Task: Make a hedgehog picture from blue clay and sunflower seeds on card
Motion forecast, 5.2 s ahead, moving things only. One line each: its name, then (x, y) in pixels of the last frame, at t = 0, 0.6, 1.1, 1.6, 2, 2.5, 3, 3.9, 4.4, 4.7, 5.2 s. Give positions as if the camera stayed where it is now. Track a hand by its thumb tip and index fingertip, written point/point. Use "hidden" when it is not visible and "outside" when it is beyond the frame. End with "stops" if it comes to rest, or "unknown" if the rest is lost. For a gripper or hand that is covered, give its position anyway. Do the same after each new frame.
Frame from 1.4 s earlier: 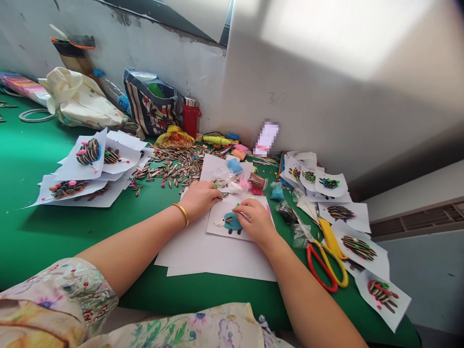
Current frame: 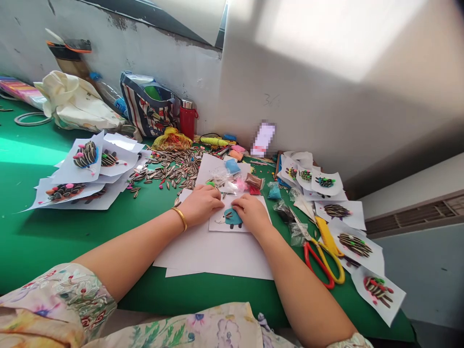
left hand: (222, 207)/(223, 210) (221, 207)/(223, 210) (219, 204)/(222, 207) (208, 202)/(211, 200) (213, 201)/(218, 202) (217, 212)/(220, 211) (219, 210)/(222, 212) (223, 214)/(230, 211) (223, 215)/(229, 213) stops
right hand: (235, 206)/(231, 205) (251, 199)/(250, 199) (316, 185)/(296, 183) (252, 208)/(244, 204) (241, 200)/(233, 198) (228, 193)/(225, 195) (243, 206)/(241, 207) (241, 209)/(240, 202) (245, 207)/(239, 195) (242, 207)/(239, 207) (240, 210)/(235, 210)

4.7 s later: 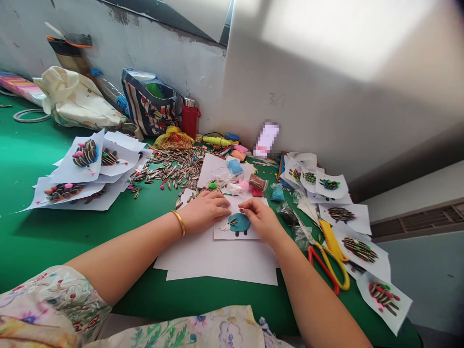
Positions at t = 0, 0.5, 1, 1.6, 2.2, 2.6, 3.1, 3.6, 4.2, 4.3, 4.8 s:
striped sunflower seed: (241, 210) (240, 213) (234, 217) (234, 220) (234, 220) (234, 220) (233, 220) (233, 220) hidden hidden hidden
right hand: (245, 209)/(242, 209) (243, 212)/(237, 212) (239, 214)/(234, 215) (238, 214)/(233, 217) (238, 214)/(233, 218) (238, 215)/(234, 218) (244, 207)/(238, 208) (244, 206)/(238, 207) (239, 208)/(235, 207) (236, 210)/(234, 211) (239, 208)/(241, 208)

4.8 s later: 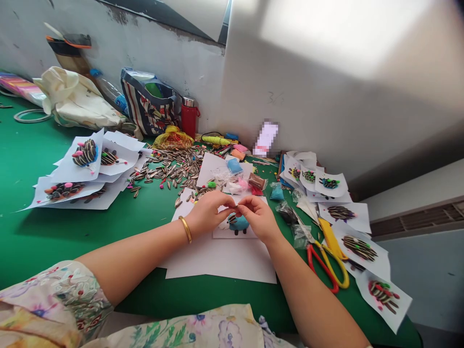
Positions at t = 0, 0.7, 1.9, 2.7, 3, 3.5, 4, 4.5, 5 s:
left hand: (233, 208)/(233, 209) (223, 212)/(227, 213) (223, 215)/(228, 219) (221, 210)/(226, 213) (223, 214)/(227, 219) (223, 217)/(228, 221) (224, 217)/(229, 220) (224, 217)/(228, 221) (225, 218)/(225, 223)
right hand: (238, 206)/(240, 206) (238, 208)/(234, 207) (236, 211)/(230, 212) stops

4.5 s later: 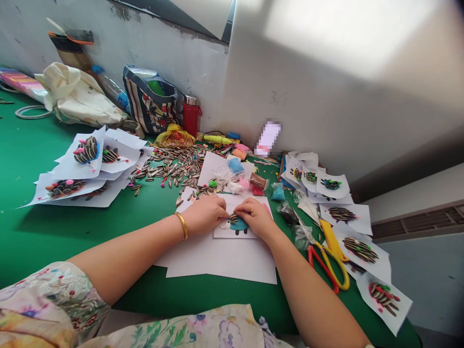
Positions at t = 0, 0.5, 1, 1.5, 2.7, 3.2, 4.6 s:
left hand: (226, 217)/(229, 221) (226, 218)/(226, 223) (224, 220)/(225, 223) (225, 220)/(226, 223) (220, 195)/(228, 192) (217, 192)/(216, 196) (216, 187)/(217, 189)
right hand: (237, 211)/(232, 213) (238, 211)/(233, 213) (238, 212)/(232, 213) (238, 211)/(232, 212) (238, 210)/(233, 210) (249, 204)/(242, 201) (252, 210)/(240, 200)

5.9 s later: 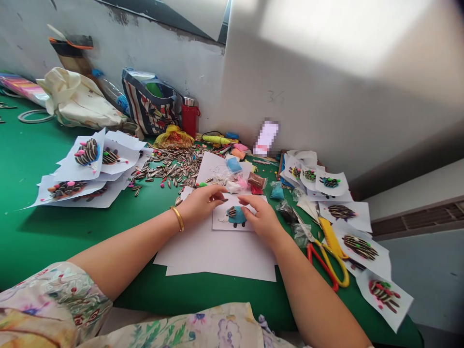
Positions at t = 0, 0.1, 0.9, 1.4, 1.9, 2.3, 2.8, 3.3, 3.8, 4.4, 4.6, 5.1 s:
striped sunflower seed: (224, 199) (228, 203) (236, 217) (236, 218) (236, 217) (236, 217) (236, 217) (235, 218) (236, 219) hidden hidden hidden
left hand: (223, 200)/(227, 194) (227, 204)/(230, 194) (223, 226)/(233, 203) (222, 226)/(232, 204) (222, 227)/(231, 205) (222, 226)/(231, 204) (222, 227)/(231, 204) (222, 227)/(231, 204) (222, 226)/(231, 204) (208, 189)/(209, 189) (214, 199)/(215, 195) (209, 182)/(210, 184)
right hand: (243, 208)/(236, 198) (239, 209)/(232, 201) (238, 216)/(235, 219) (237, 218)/(236, 220) (237, 217)/(237, 220) (237, 218)/(237, 220) (237, 218)/(238, 220) (238, 218)/(239, 219) (239, 218)/(240, 220) (252, 210)/(241, 206) stops

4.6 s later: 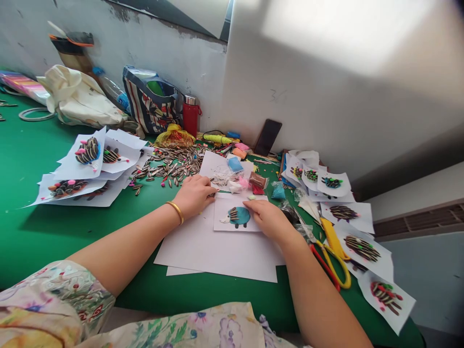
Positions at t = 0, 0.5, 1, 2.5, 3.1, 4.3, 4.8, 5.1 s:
striped sunflower seed: hidden (212, 180) (223, 189) (236, 222) (236, 222) hidden hidden hidden
left hand: (215, 198)/(216, 194) (210, 181)/(211, 184) (222, 191)/(223, 191) (223, 227)/(222, 216) (223, 226)/(222, 216) (199, 191)/(202, 186) (202, 188)/(200, 190) (209, 186)/(209, 189)
right hand: (253, 210)/(242, 203) (252, 211)/(241, 205) (247, 207)/(240, 202) (241, 222)/(238, 225) (238, 221)/(237, 225) (253, 212)/(242, 205) (254, 211)/(243, 204) (251, 207)/(241, 204)

